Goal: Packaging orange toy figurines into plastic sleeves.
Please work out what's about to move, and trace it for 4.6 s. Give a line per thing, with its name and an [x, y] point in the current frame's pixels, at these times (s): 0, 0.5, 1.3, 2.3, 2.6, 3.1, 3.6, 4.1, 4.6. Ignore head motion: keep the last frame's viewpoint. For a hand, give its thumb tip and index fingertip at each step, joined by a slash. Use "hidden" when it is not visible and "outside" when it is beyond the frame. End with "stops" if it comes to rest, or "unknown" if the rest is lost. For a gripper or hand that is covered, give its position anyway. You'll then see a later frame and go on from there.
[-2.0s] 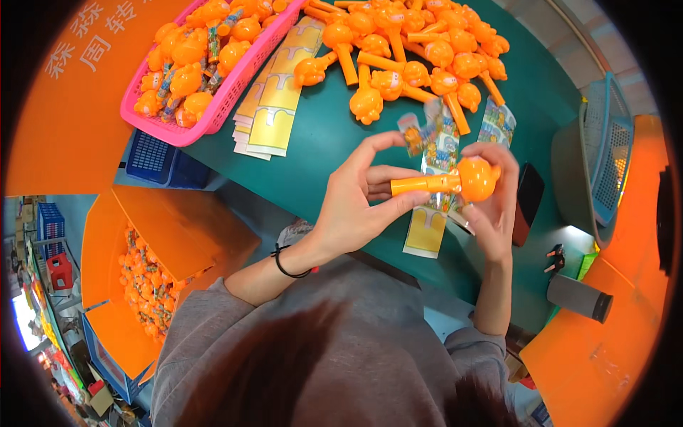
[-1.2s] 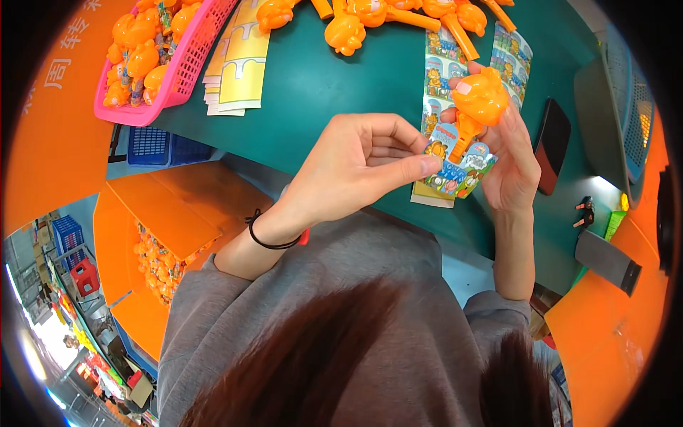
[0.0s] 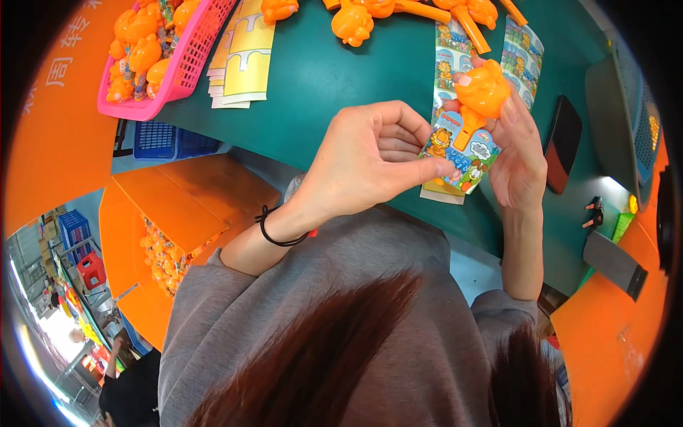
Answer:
orange cat figurine with stick handle: [478, 104] [465, 102] [465, 118] [448, 129] [447, 130] [431, 83] hidden hidden hidden
cartoon sticker sleeve: [459, 158] [425, 119] [447, 106] [428, 110] [406, 112] [445, 117] hidden hidden hidden
cartoon sticker sleeve: hidden hidden hidden hidden hidden hidden [455, 128] [439, 157] [437, 143]
cartoon sticker sleeve: [449, 69] [449, 69] [449, 69] [449, 69] [449, 69] [449, 69] [449, 69] [450, 103] [440, 97]
sticker strip with yellow backing: [446, 105] [446, 105] [446, 105] [446, 105] [446, 105] [446, 105] [453, 110] [444, 132] [438, 132]
left hand: [442, 167]/[432, 142] [433, 141]/[393, 58] [407, 112]/[395, 97] [396, 149]/[409, 69] [412, 136]/[422, 112] [343, 66]/[353, 48] [298, 49]/[298, 33] [423, 187]/[425, 186] [418, 178]/[417, 180]
right hand: [510, 100]/[479, 65] [484, 115]/[477, 77] [479, 138]/[464, 97] [490, 122]/[444, 118] [484, 130]/[437, 123] [444, 156]/[444, 98] [424, 211]/[434, 159] [434, 222]/[434, 208] [439, 174]/[442, 162]

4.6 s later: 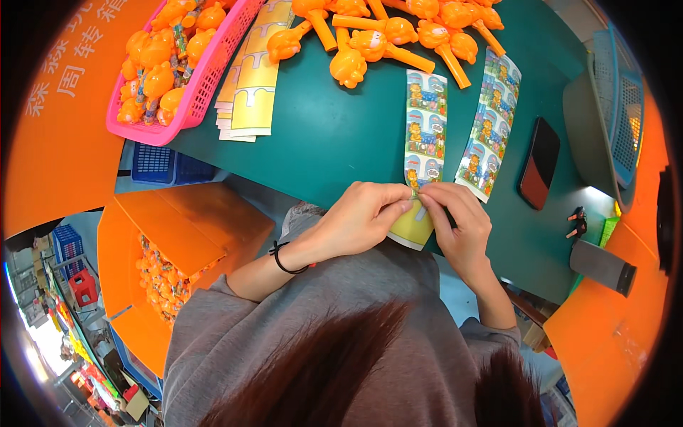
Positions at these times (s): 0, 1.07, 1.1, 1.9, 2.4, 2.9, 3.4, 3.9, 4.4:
orange cat figurine with stick handle: [470, 21] [470, 21] [470, 21] [470, 21] [494, 20] [488, 129] [483, 129] [469, 131] [467, 132]
cartoon sticker sleeve: [424, 174] [421, 172] [421, 173] [396, 134] [374, 70] [429, 87] [425, 135] [454, 178] [454, 179]
left hand: [407, 206]/[406, 208] [409, 192]/[406, 140] [411, 197]/[414, 137] [375, 145]/[380, 141] [385, 166]/[346, 93] [435, 175]/[406, 106] [397, 156]/[394, 150] [428, 185]/[422, 178] [428, 186]/[424, 177]
right hand: [426, 201]/[428, 191] [423, 184]/[426, 180] [422, 184]/[425, 180] [421, 146]/[427, 125] [490, 51]/[483, 54] [463, 151]/[458, 121] [520, 126]/[483, 93] [505, 126]/[465, 95] [501, 126]/[460, 99]

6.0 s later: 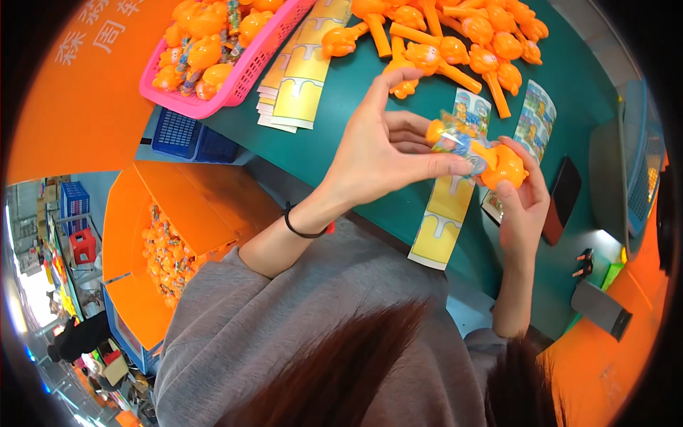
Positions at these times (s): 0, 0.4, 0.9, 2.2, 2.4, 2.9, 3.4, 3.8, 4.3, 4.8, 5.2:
orange cat figurine with stick handle: [489, 160] [482, 154] [478, 166] [467, 176] [463, 185] [459, 186] outside outside stops
cartoon sticker sleeve: [461, 144] [461, 138] [461, 147] [442, 162] [431, 172] [430, 175] hidden hidden hidden hidden hidden
cartoon sticker sleeve: [461, 148] [461, 148] [461, 148] [461, 148] [461, 148] [461, 148] [461, 148] [461, 157] [459, 169] [457, 163] [459, 175]
sticker strip with yellow backing: [452, 184] [452, 184] [452, 184] [452, 184] [452, 184] [452, 184] [452, 184] [451, 178] [451, 198] [449, 199] [443, 205]
left hand: [454, 163]/[424, 87] [437, 143]/[433, 127] [434, 143]/[430, 133] [430, 174]/[446, 125] [439, 187]/[455, 164] [436, 189]/[444, 169] outside [398, 158]/[400, 127] [447, 198]/[456, 197] [441, 199]/[447, 197] [453, 199]/[475, 120]
right hand: [495, 183]/[505, 138] [499, 169]/[493, 137] [500, 173]/[476, 145] [506, 167]/[468, 163] [494, 176]/[458, 177] [470, 191]/[452, 167] [473, 145]/[489, 109] [472, 136]/[487, 105] [458, 198]/[463, 182] [466, 184]/[463, 178] [469, 173]/[469, 171]

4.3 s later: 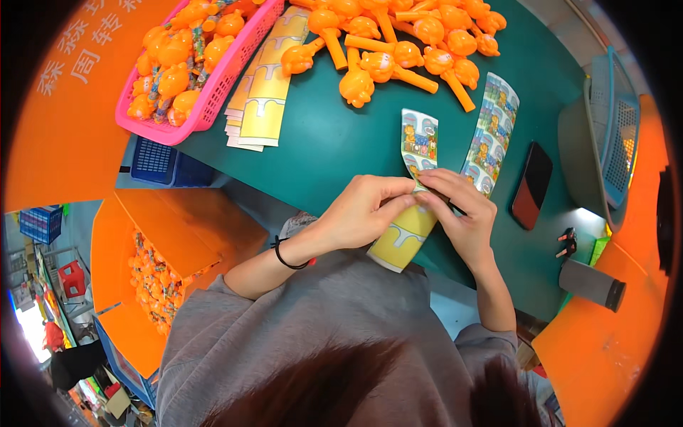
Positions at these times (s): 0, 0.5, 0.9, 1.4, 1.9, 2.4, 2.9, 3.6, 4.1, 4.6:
orange cat figurine with stick handle: [465, 72] [465, 72] [465, 72] [465, 72] [468, 71] [466, 167] [478, 159] [466, 158] stops
cartoon sticker sleeve: [420, 169] [419, 164] [425, 175] [429, 172] [393, 121] [443, 103] [411, 130] [451, 200] stops
left hand: [414, 198]/[423, 196] [408, 200]/[415, 198] [420, 199]/[432, 120] [418, 173]/[423, 168] [367, 145]/[367, 129] [423, 181]/[415, 117] [389, 152]/[387, 145] [428, 202]/[425, 197] stops
right hand: [425, 197]/[427, 181] [431, 182]/[428, 177] [434, 171]/[435, 170] [448, 182]/[446, 180] [470, 68]/[481, 60] [501, 136]/[465, 143] [517, 151]/[477, 127] [502, 146]/[461, 127] stops

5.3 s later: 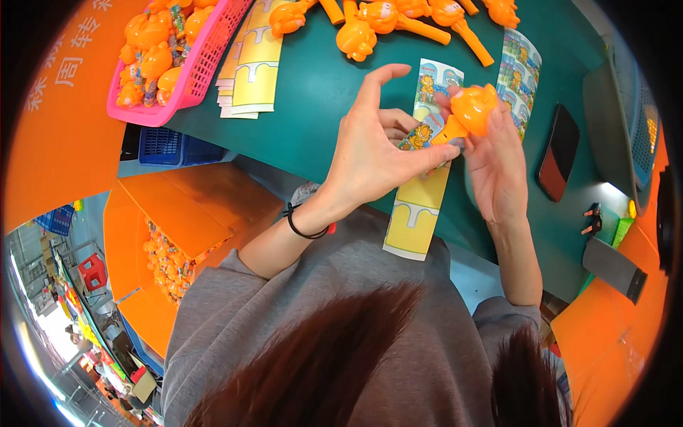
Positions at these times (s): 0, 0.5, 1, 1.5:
orange cat figurine with stick handle: [466, 117] [447, 114] [433, 128] [421, 124]
cartoon sticker sleeve: [427, 137] [435, 104] [428, 107] [407, 105]
left hand: [446, 157]/[405, 76] [411, 126]/[389, 97] [399, 112]/[385, 97] [400, 122]/[393, 74]
right hand: [496, 111]/[470, 86] [481, 143]/[479, 98] [484, 133]/[448, 112] [447, 148]/[440, 105]

